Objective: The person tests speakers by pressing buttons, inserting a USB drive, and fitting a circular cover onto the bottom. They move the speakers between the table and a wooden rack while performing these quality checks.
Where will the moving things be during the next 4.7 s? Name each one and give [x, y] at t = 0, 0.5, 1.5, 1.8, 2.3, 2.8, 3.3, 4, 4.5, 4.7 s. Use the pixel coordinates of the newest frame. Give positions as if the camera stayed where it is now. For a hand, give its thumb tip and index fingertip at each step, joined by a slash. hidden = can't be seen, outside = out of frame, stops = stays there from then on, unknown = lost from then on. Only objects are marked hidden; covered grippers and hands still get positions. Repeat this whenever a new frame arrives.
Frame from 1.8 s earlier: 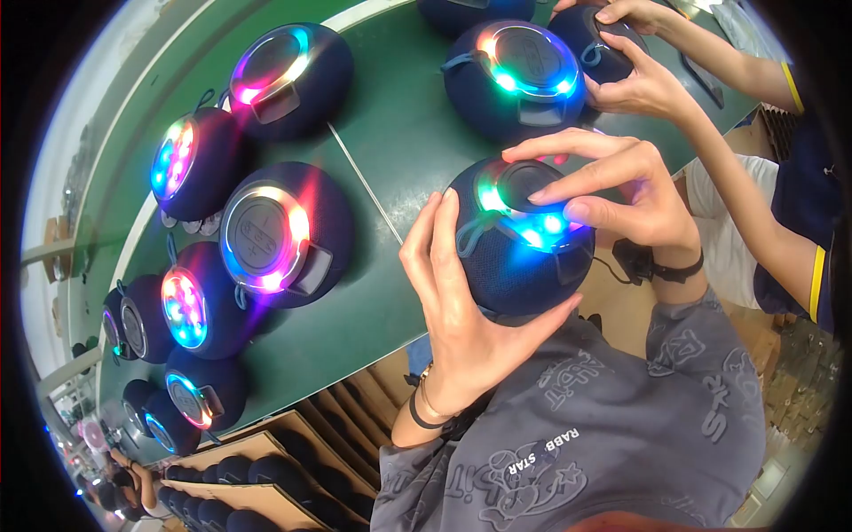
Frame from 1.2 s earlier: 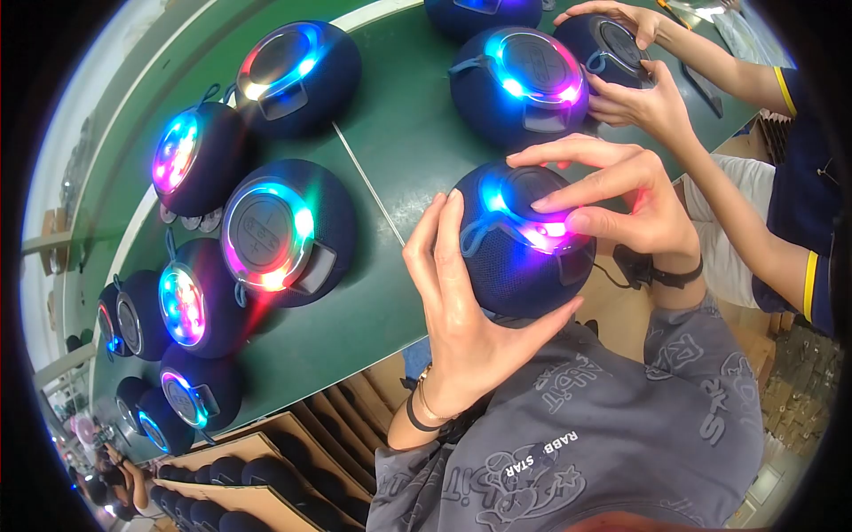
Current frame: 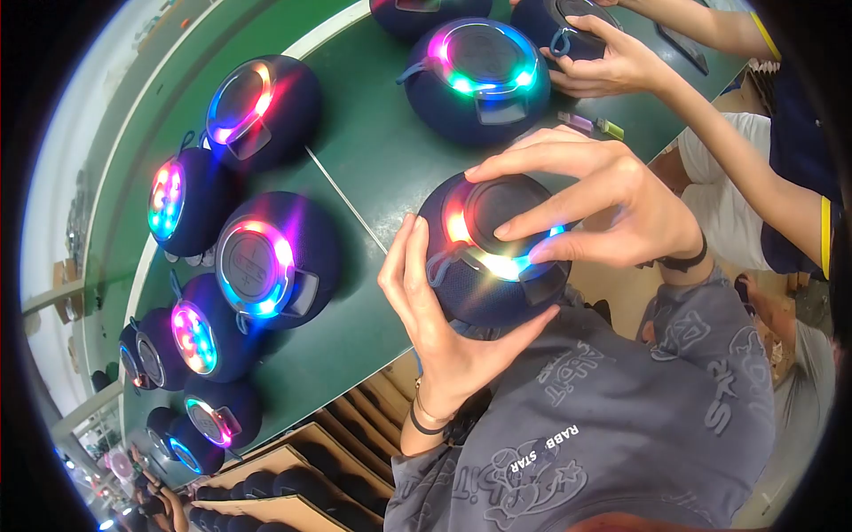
round navy speaker with LED ring: [494, 253] [491, 260] [471, 256] [471, 257] [473, 254] [420, 203] [359, 142] stops
left hand: [545, 303]/[416, 214] [540, 310]/[425, 230] [517, 326]/[459, 254] [514, 317]/[452, 243] [509, 319]/[488, 296] [467, 271]/[439, 218] [411, 219]/[373, 152] [155, 241]/[151, 232] [126, 248]/[128, 248] [142, 246]/[139, 248]
right hand: [548, 265]/[516, 234] [547, 272]/[518, 253] [462, 248]/[444, 194] [466, 225]/[435, 193] [512, 276]/[465, 179] [512, 187]/[505, 123] [527, 135]/[515, 76] [457, 260]/[444, 251] stops

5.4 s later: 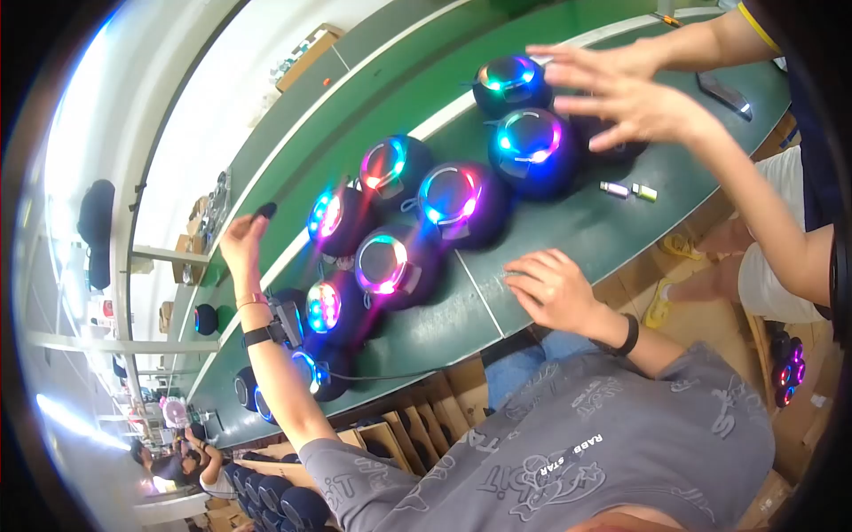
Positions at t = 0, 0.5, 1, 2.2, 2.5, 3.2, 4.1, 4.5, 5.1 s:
round navy speaker with LED ring: [339, 219] [339, 219] [331, 212] [290, 409] [342, 435] [363, 437] [513, 288] [521, 285] [521, 285]
dark circular button cover: [265, 211] [530, 317] [618, 254] [273, 214] [324, 209] [331, 219] [550, 288] [550, 364] [541, 362]
left hand: [259, 219]/[253, 215] [517, 340]/[522, 310] [350, 227]/[308, 185] [292, 451]/[271, 409] [356, 469]/[314, 414] [371, 476]/[338, 421] [509, 311]/[497, 288] [530, 368]/[523, 354] [541, 377]/[529, 341]
right hand: [517, 292]/[512, 281] [542, 314]/[535, 300] [629, 235]/[593, 235] [259, 207]/[266, 201] [311, 209]/[328, 210] [314, 218]/[335, 206] [557, 278]/[537, 277] [575, 400]/[542, 354] [561, 386]/[549, 349]

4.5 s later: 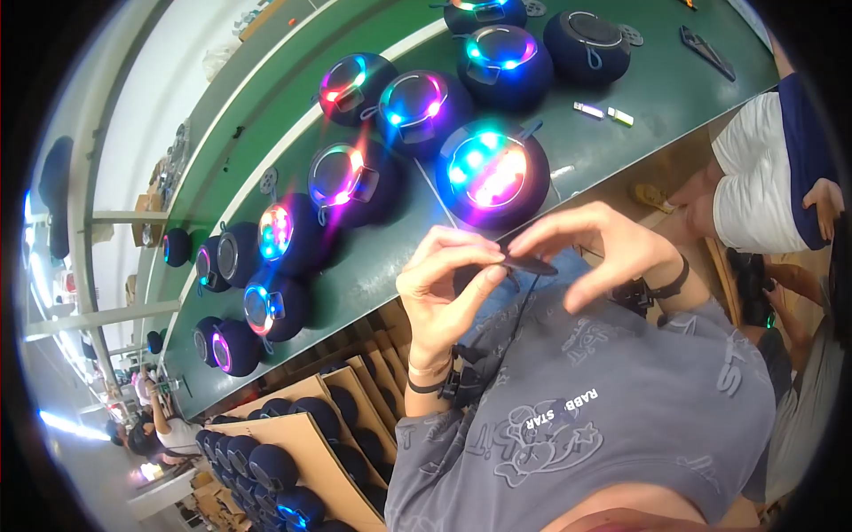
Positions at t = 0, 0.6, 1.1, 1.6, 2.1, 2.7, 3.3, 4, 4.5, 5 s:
dark circular button cover: [528, 265] [518, 264] [573, 155] [574, 130] [546, 221] [581, 132] [515, 135] [504, 131] stops
left hand: [506, 272]/[497, 252] [519, 283]/[504, 234] [532, 231]/[469, 174] [536, 222]/[473, 152] [520, 227]/[527, 203] [539, 229]/[460, 147] [544, 230]/[453, 150] [543, 219]/[452, 139] stops
right hand: [560, 308]/[518, 253] [541, 295]/[525, 250] [602, 155]/[558, 137] [604, 106]/[550, 114] [565, 253]/[534, 204] [619, 103]/[556, 112] [548, 156]/[523, 137] [527, 149]/[511, 141] [528, 136]/[512, 139] [531, 143]/[509, 137]

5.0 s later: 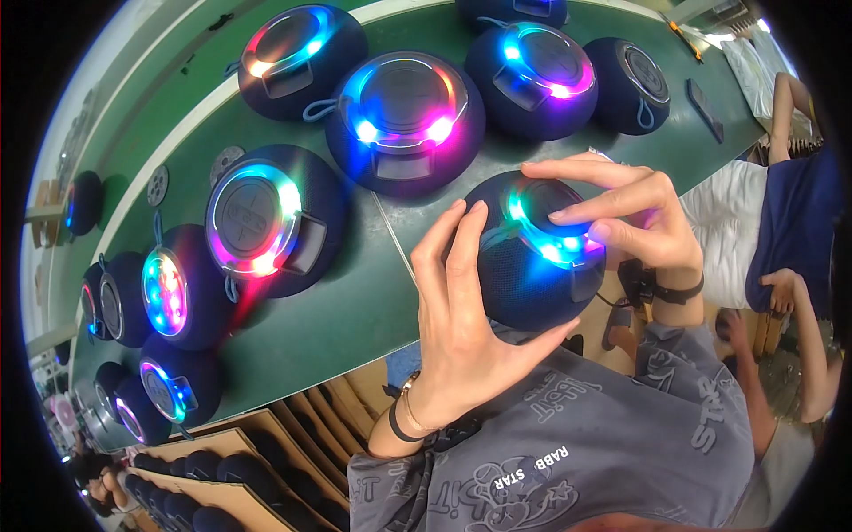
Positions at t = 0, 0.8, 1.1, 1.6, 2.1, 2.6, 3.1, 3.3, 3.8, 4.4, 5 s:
round navy speaker with LED ring: [532, 250] [535, 252] [540, 255] [539, 263] [535, 265] [522, 273] [522, 253] [523, 248] [517, 243] [520, 250] [708, 213]
dark circular button cover: [551, 206] [554, 212] [558, 218] [560, 234] [557, 239] [559, 254] [534, 236] [532, 238] [527, 238] [535, 239] hidden
left hand: [561, 314]/[481, 196] [559, 316]/[482, 200] [558, 321]/[486, 205] [554, 327]/[486, 220] [549, 327]/[483, 223] [543, 336]/[480, 240] [524, 315]/[514, 215] [524, 309]/[514, 227] [518, 311]/[540, 282] [514, 310]/[470, 219] [393, 358]/[348, 340]
right hand: [591, 239]/[556, 215] [596, 253]/[562, 223] [585, 270]/[562, 238] [583, 283]/[563, 257] [582, 294]/[561, 266] [580, 314]/[559, 271] [560, 241]/[529, 209] [565, 244]/[548, 212] [570, 282]/[563, 259] [504, 320]/[573, 174] [699, 290]/[741, 172]

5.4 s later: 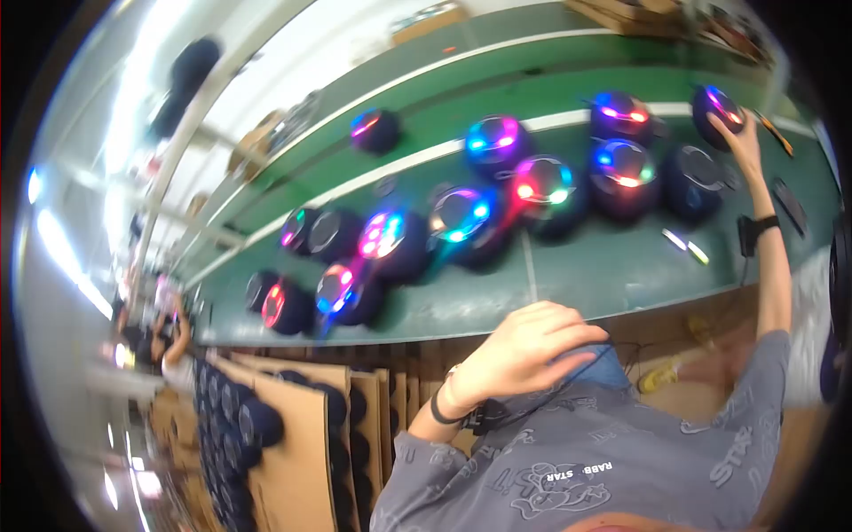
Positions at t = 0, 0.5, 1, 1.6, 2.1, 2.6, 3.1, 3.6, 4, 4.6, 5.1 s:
round navy speaker with LED ring: [719, 114] [702, 123] stops
round navy speaker with LED ring: [375, 130] [375, 130] [393, 116] [437, 162] [430, 156] [411, 123] [386, 136] [427, 162] stops
dark circular button cover: [442, 190] [442, 190] [442, 190] [442, 190] [442, 190] [493, 188] [556, 188] [587, 237] [591, 226] [324, 275] [316, 270]
dark circular button cover: [386, 185] [386, 185] [386, 185] [386, 185] [386, 185] [386, 185] [386, 185] [384, 186] [358, 145] [270, 330] hidden
left hand: [584, 356]/[596, 332] [376, 144]/[333, 121] [419, 122]/[379, 104] [444, 183]/[408, 135] [440, 158]/[417, 135] [417, 110]/[405, 106] [403, 136]/[368, 120] [395, 171]/[383, 174] [351, 155]/[340, 152] [258, 329]/[257, 333] [273, 327]/[270, 328]
right hand: [711, 115]/[740, 107] [730, 150]/[743, 124] [642, 270]/[640, 249] [639, 282]/[634, 263] [637, 280]/[633, 264] [576, 213]/[577, 184] [541, 198]/[540, 165] [577, 230]/[567, 200] [591, 226]/[591, 207] [298, 283]/[289, 274] [310, 262]/[309, 259]

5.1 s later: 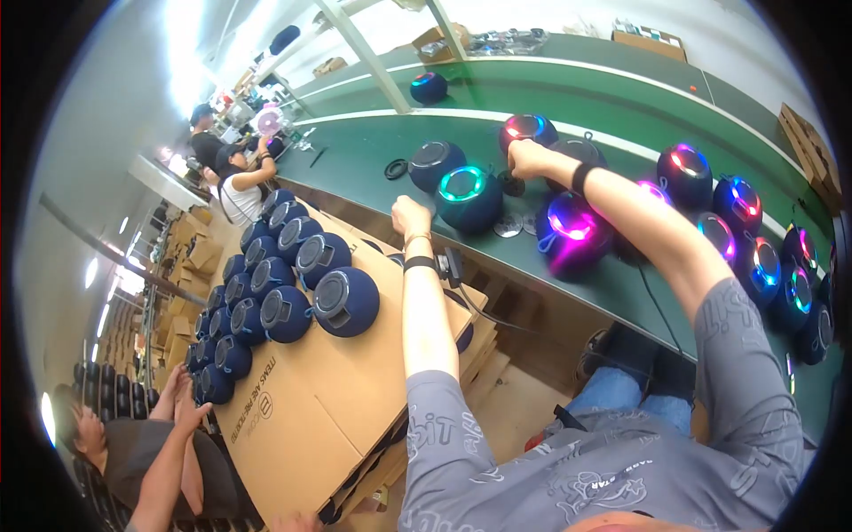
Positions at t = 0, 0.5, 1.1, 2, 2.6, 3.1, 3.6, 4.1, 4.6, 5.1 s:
left hand: [418, 207]/[413, 206] [425, 202]/[419, 203] [410, 197]/[407, 200] [407, 200]/[405, 200] [761, 333]/[781, 309] [776, 373]/[794, 339] [804, 363]/[820, 340] [812, 347]/[823, 337] [802, 368]/[816, 352] [796, 349]/[829, 301]
right hand: [520, 171]/[518, 168] [513, 174]/[507, 163] [724, 383]/[720, 367] [790, 393]/[796, 387] unknown

